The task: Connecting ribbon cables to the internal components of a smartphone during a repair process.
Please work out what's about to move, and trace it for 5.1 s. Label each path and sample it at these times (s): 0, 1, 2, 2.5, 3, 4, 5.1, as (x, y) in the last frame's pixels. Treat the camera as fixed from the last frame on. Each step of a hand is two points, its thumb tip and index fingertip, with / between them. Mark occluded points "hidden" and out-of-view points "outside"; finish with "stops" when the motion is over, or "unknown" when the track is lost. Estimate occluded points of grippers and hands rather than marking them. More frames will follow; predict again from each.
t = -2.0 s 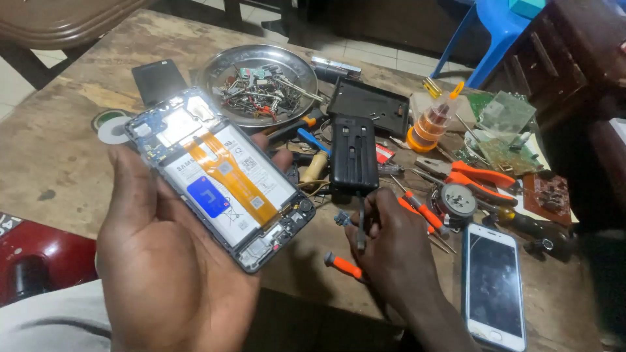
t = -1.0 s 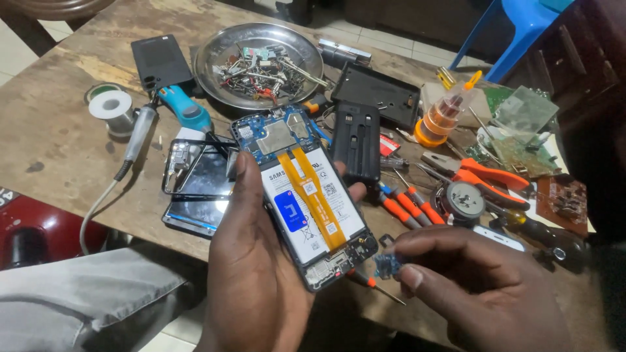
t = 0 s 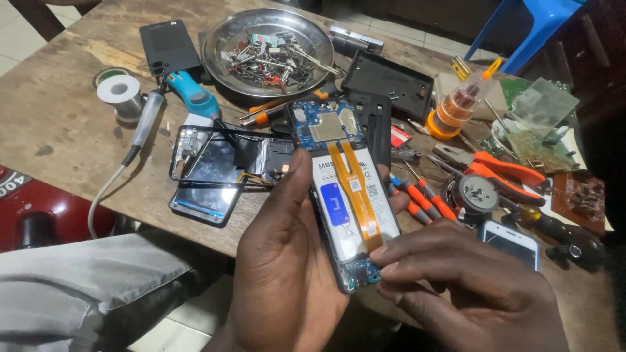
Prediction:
opened Samsung smartphone with exposed battery: (343, 194) (341, 190) (293, 158) (297, 158) (309, 163) (314, 162) (297, 159)
small blue charging circuit board: (363, 273) (417, 260) (386, 236) (381, 245) (371, 241) (374, 236) (391, 227)
left hand: (294, 155)/(353, 144) (283, 92)/(356, 78) (288, 175)/(298, 133) (299, 181)/(295, 133) (317, 190)/(308, 125) (322, 189)/(326, 135) (298, 175)/(301, 125)
right hand: (379, 285)/(383, 274) (431, 252)/(431, 239) (398, 250)/(396, 221) (395, 248)/(396, 223) (384, 247)/(391, 224) (388, 244)/(391, 229) (408, 236)/(414, 226)

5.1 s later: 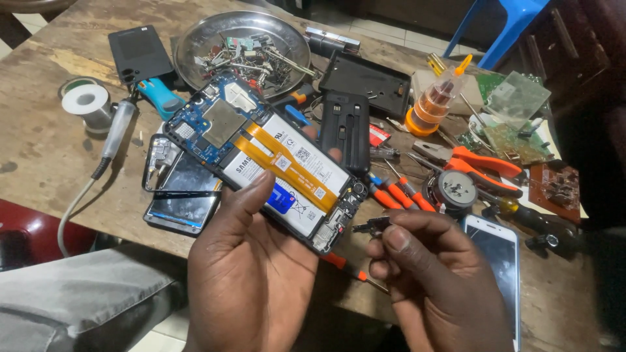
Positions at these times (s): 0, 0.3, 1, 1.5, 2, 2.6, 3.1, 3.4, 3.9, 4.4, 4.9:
opened Samsung smartphone with exposed battery: (266, 163) (265, 164) (270, 165) (268, 165) (272, 166) (277, 166) (279, 164) (280, 166) (284, 169) (291, 176) (295, 173)
small blue charging circuit board: (373, 226) (366, 223) (369, 230) (368, 233) (350, 236) (345, 234) (345, 234) (344, 235) (350, 229) (354, 235) (356, 237)
left hand: (266, 180)/(269, 128) (261, 176)/(276, 127) (266, 180)/(291, 132) (263, 178)/(285, 132) (270, 177)/(280, 131) (321, 218)/(289, 135) (330, 226)/(288, 129) (325, 228)/(286, 132) (336, 242)/(287, 135) (341, 239)/(306, 140) (340, 237)/(299, 137)
right hand: (389, 235)/(395, 224) (366, 249)/(373, 236) (363, 250)/(377, 235) (362, 256)/(388, 214) (344, 265)/(369, 216) (342, 262)/(370, 215) (342, 265)/(372, 216) (340, 268)/(369, 219) (345, 264)/(369, 214) (364, 245)/(373, 215) (368, 249)/(377, 219)

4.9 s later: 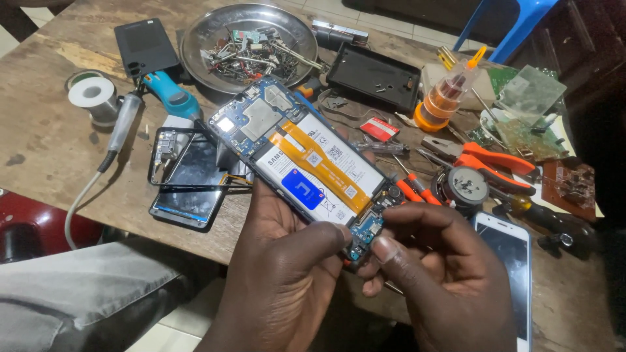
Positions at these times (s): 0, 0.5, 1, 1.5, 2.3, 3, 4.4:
opened Samsung smartphone with exposed battery: (302, 168) (296, 163) (309, 173) (321, 186) (300, 168) (317, 180) (301, 170)
left hand: (349, 235)/(307, 132) (339, 227)/(300, 132) (345, 227)/(328, 141) (353, 229)/(344, 156) (343, 223)/(300, 129) (350, 229)/(324, 140) (344, 230)/(305, 129)
right hand: (376, 247)/(386, 217) (363, 259)/(373, 209) (382, 244)/(382, 215) (398, 241)/(390, 218) (340, 277)/(386, 220) (339, 272)/(381, 220) (349, 265)/(385, 212)

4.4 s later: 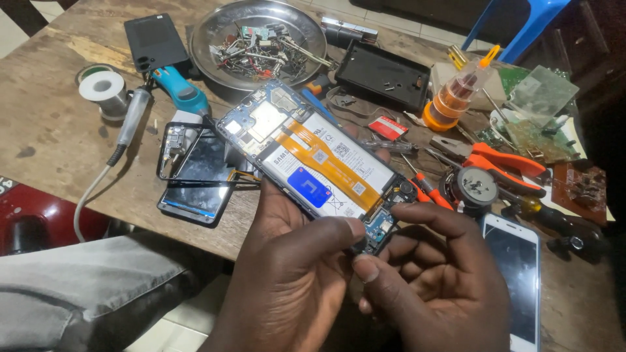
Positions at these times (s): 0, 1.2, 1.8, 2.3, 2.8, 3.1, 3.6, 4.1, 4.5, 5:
opened Samsung smartphone with exposed battery: (314, 166) (322, 148) (414, 235) (419, 289) (396, 275) (390, 268) (373, 258) stops
small blue charging circuit board: (378, 230) (394, 226) (516, 219) (447, 248) (432, 243) (425, 238) (407, 224) (411, 224) (411, 227) (410, 230)
left hand: (357, 227)/(318, 125) (385, 239)/(321, 134) (390, 210)/(393, 192) (437, 254)/(430, 263) (419, 248)/(402, 263) (416, 234)/(393, 255) (404, 226)/(370, 250) (401, 222)/(357, 248) (399, 228)/(352, 252) (409, 218)/(359, 245)
right hand: (359, 263)/(396, 210) (390, 250)/(392, 252) (478, 236)/(468, 222) (471, 246)/(456, 231) (457, 254)/(447, 241) (450, 248)/(441, 237) (444, 231)/(440, 224) (434, 230)/(433, 229) (434, 239)/(437, 241) (433, 233)/(440, 237)

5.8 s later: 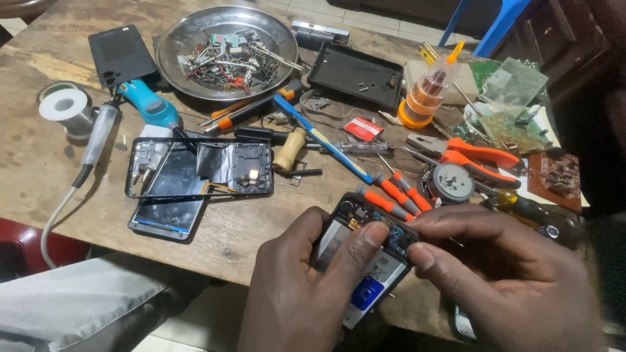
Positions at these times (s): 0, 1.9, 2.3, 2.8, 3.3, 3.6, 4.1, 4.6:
small blue charging circuit board: (396, 238) (397, 234) (392, 234) (388, 240) (392, 240) (390, 240) (392, 234) (408, 224)
left hand: (393, 229)/(344, 257) (402, 244)/(364, 254) (401, 237)/(365, 251) (399, 231)/(363, 245) (393, 228)/(361, 244) (395, 224)/(362, 241) (389, 228)/(359, 244) (383, 223)/(356, 239)
right hand: (417, 245)/(428, 236) (426, 241)/(427, 217) (435, 242)/(436, 219) (431, 239)/(432, 217) (443, 241)/(442, 218) (443, 234)/(443, 212) (433, 231)/(434, 211) (430, 233)/(431, 213)

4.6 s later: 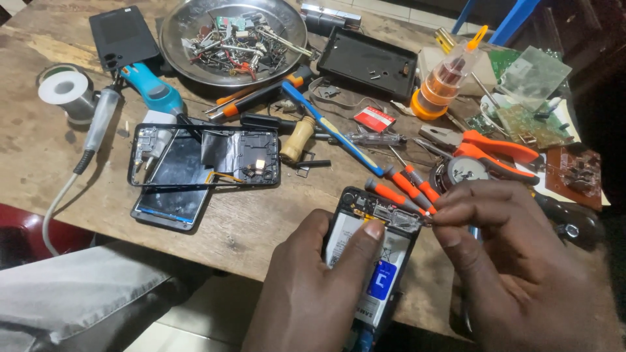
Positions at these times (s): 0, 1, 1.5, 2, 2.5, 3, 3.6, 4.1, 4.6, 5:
small blue charging circuit board: (424, 220) (426, 216) (425, 231) (431, 218) (441, 220) (456, 225) (436, 231) (433, 216) (417, 214) (402, 218)
left hand: (402, 219)/(371, 235) (400, 200)/(372, 222) (401, 198)/(374, 222) (397, 204)/(374, 226) (398, 207)/(374, 229) (401, 197)/(379, 223) (391, 200)/(372, 225) (383, 210)/(367, 235) (372, 231)/(360, 251) (373, 235)/(355, 256)
right hand: (448, 231)/(450, 209) (449, 230)/(453, 209) (445, 229)/(449, 207) (453, 220)/(455, 201) (444, 219)/(448, 200) (449, 212)/(453, 191) (443, 214)/(448, 197) (434, 209)/(439, 191) (432, 222)/(435, 202) (416, 230)/(422, 212)

